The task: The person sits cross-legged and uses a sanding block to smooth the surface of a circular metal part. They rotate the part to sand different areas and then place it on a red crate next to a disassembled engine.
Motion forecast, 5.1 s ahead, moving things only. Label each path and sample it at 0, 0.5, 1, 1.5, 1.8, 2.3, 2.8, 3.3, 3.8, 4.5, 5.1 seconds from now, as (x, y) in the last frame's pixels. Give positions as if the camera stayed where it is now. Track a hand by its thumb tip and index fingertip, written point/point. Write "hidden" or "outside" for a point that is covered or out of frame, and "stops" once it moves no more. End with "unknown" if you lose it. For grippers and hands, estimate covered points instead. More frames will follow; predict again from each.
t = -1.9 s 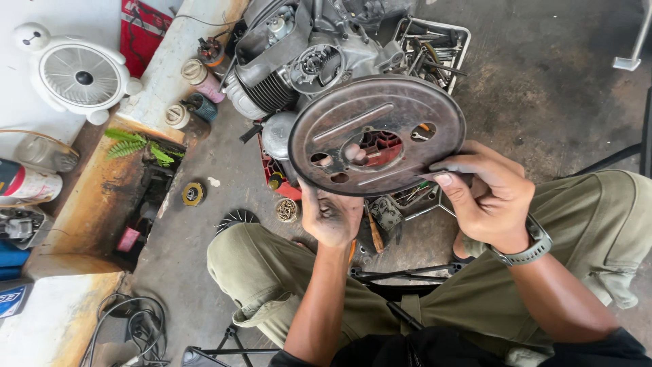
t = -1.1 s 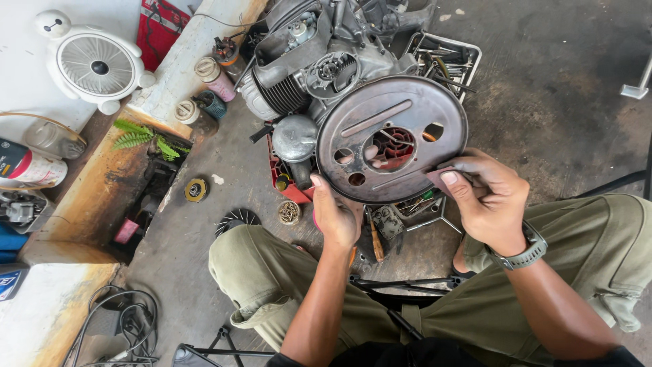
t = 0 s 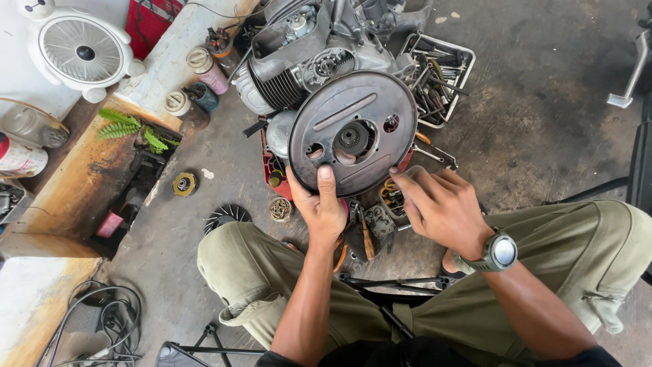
round metal backing plate: (352, 135) (362, 139) (396, 160) (393, 161) (383, 155) (377, 150) (379, 154) (379, 156) (379, 156) (384, 158) (393, 156)
folded piece of sandpaper: (456, 173) (449, 171) (451, 172) (452, 172) (480, 166) (452, 176) (448, 178) (449, 181) (450, 183) (455, 182) (467, 165)
left hand: (321, 171)/(314, 161) (329, 171)/(324, 164) (363, 179)/(363, 181) (362, 179)/(359, 183) (348, 168)/(347, 172) (344, 163)/(342, 163) (346, 164)/(344, 166) (344, 164)/(344, 163) (342, 165)/(342, 161) (338, 168)/(329, 138) (358, 165)/(348, 145)
right hand: (410, 194)/(396, 184) (444, 170)/(439, 144) (394, 190)/(393, 146) (426, 179)/(442, 155) (465, 155)/(464, 164) (440, 170)/(437, 147) (433, 173)/(430, 148) (437, 173)/(430, 155) (436, 173)/(433, 159) (442, 173)/(438, 158) (455, 158)/(448, 170)

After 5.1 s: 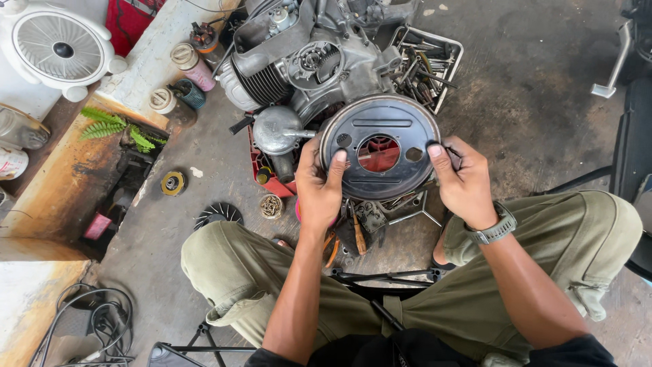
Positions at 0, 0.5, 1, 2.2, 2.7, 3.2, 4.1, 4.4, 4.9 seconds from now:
round metal backing plate: (379, 149) (378, 154) (376, 163) (392, 175) (383, 171) (377, 166) (374, 158) (375, 158) (369, 151)
folded piece of sandpaper: (452, 157) (451, 159) (453, 159) (447, 151) (455, 158) (454, 156) (442, 158) (441, 158) (432, 160)
left hand: (343, 159)/(333, 139) (350, 160)/(335, 151) (352, 163)/(335, 168) (367, 167)/(357, 173) (334, 159)/(344, 165) (325, 153)/(340, 167) (313, 155)/(330, 159) (313, 155)/(330, 155) (318, 157)/(337, 147)
right hand: (441, 150)/(434, 163) (438, 153)/(433, 165) (423, 151)/(440, 125) (403, 164)/(438, 147) (434, 164)/(429, 140) (428, 157)/(422, 135) (421, 158)/(425, 171) (423, 157)/(424, 170) (412, 158)/(415, 174)

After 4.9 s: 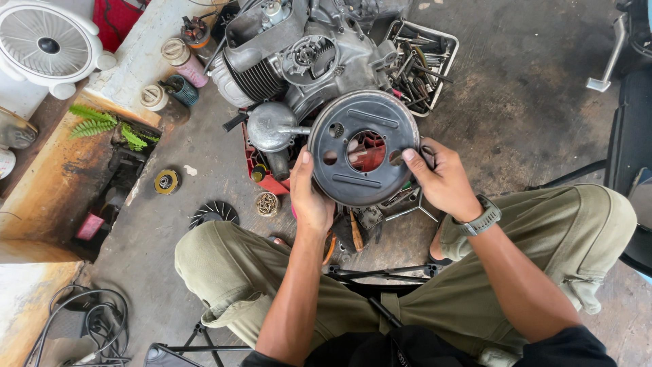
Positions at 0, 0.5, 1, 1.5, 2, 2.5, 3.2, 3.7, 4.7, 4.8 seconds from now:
round metal backing plate: (364, 149) (361, 146) (372, 140) (369, 143) (374, 149) (383, 149) (378, 176) (378, 185) (373, 184) (372, 178)
folded piece of sandpaper: (428, 157) (422, 164) (439, 158) (437, 156) (443, 153) (455, 151) (441, 165) (435, 172) (419, 175) (424, 167)
left hand: (312, 155)/(332, 145) (291, 170)/(320, 154) (308, 162)/(327, 144) (310, 152)/(303, 139) (301, 140)/(342, 144) (308, 151)/(309, 141) (367, 169)/(354, 143) (378, 176)/(353, 168) (390, 177)/(351, 139) (343, 145)/(338, 130)
right hand: (407, 155)/(411, 171) (406, 157)/(404, 177) (423, 155)/(422, 170) (419, 153)/(420, 170) (427, 149)/(424, 166) (435, 147)/(434, 167) (418, 166)/(424, 177) (416, 173)/(421, 181) (398, 176)/(404, 184) (404, 171)/(409, 178)

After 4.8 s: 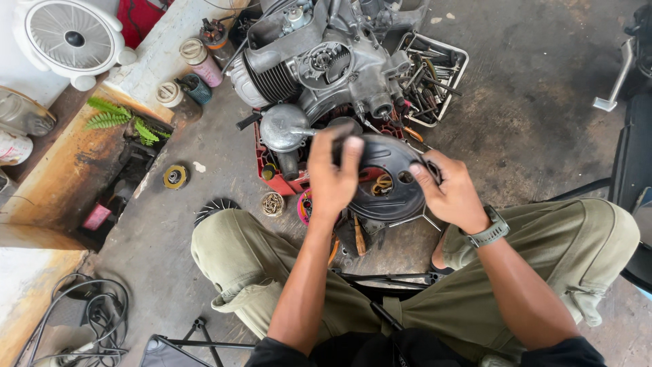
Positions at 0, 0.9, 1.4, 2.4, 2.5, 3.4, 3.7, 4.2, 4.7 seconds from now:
round metal backing plate: (382, 178) (392, 182) (392, 170) (382, 147) (383, 148) (387, 157) (382, 162) (384, 168) (375, 153)
folded piece of sandpaper: (433, 170) (437, 169) (449, 157) (448, 154) (450, 154) (455, 165) (448, 171) (443, 158) (427, 155)
left hand: (357, 144)/(353, 130) (399, 174)/(384, 143) (426, 184)/(371, 125) (374, 185)/(328, 147) (372, 183)/(331, 148) (360, 163)/(344, 173) (364, 154)/(348, 165) (308, 161)/(284, 143) (399, 200)/(379, 169)
right hand: (414, 173)/(418, 181) (418, 168)/(423, 178) (431, 154)/(432, 170) (435, 147)/(430, 166) (437, 147)/(434, 166) (440, 158)/(434, 176) (435, 165)/(432, 178) (430, 157)/(429, 172) (434, 136)/(424, 146)

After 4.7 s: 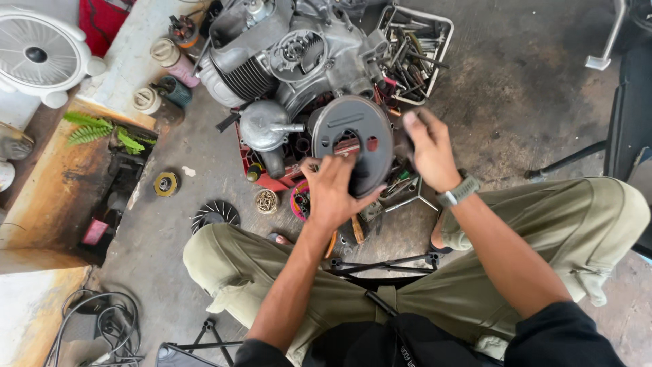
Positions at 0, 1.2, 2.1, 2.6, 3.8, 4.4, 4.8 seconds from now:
round metal backing plate: (352, 147) (319, 155) (394, 171) (323, 176) (307, 155) (300, 151) (287, 145)
folded piece of sandpaper: (406, 143) hidden (424, 136) (403, 125) hidden hidden (390, 111)
left hand: (382, 193)/(359, 162) (296, 181)/(316, 187) (405, 219)/(400, 178) (304, 167)/(309, 167) (269, 154)/(282, 161) (263, 150)/(276, 160) (245, 147)/(259, 157)
right hand: (412, 122)/(403, 134) (389, 175)/(398, 167) (418, 151)/(416, 153) (392, 137)/(400, 133) (398, 184)/(400, 184) (393, 127)/(400, 124) (387, 111)/(389, 111)

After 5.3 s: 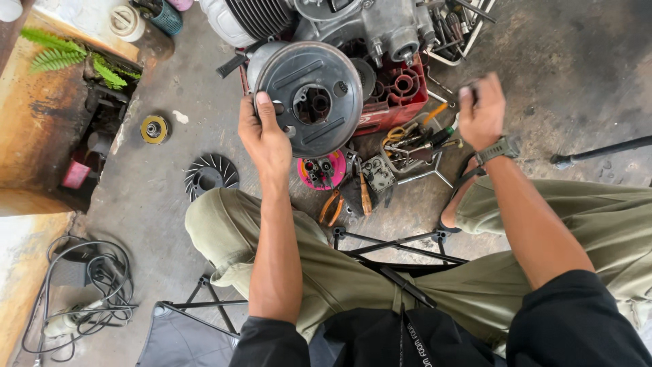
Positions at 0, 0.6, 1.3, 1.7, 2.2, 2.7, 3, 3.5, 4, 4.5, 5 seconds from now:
round metal backing plate: (309, 100) (308, 105) (308, 104) (269, 103) (251, 101) (255, 100) (256, 100) (243, 95) (215, 97) (193, 96) (223, 96)
folded piece of sandpaper: (473, 95) (444, 114) (420, 130) hidden hidden hidden hidden hidden hidden hidden hidden
cluster of metal sockets: (319, 170) (319, 170) (319, 170) (318, 168) (336, 156) (373, 170) (351, 163) (322, 162) stops
left hand: (260, 101)/(278, 113) (261, 106)/(279, 116) (260, 108)/(277, 116) (221, 114)/(241, 121) (201, 117)/(221, 120) (203, 116)/(224, 122) (203, 114)/(226, 120) (189, 122)/(211, 125) (165, 128)/(191, 133) (155, 135)/(174, 136) (181, 127)/(203, 133)
right hand: (468, 87)/(465, 92) (421, 133)/(425, 131) (418, 134)/(420, 124) (322, 181)/(322, 157) (347, 159)/(349, 151) (378, 179)/(390, 172) (360, 171)/(364, 164) (327, 170)/(333, 160) (329, 170)/(332, 156) (327, 172)/(331, 152) (386, 147)/(388, 138)

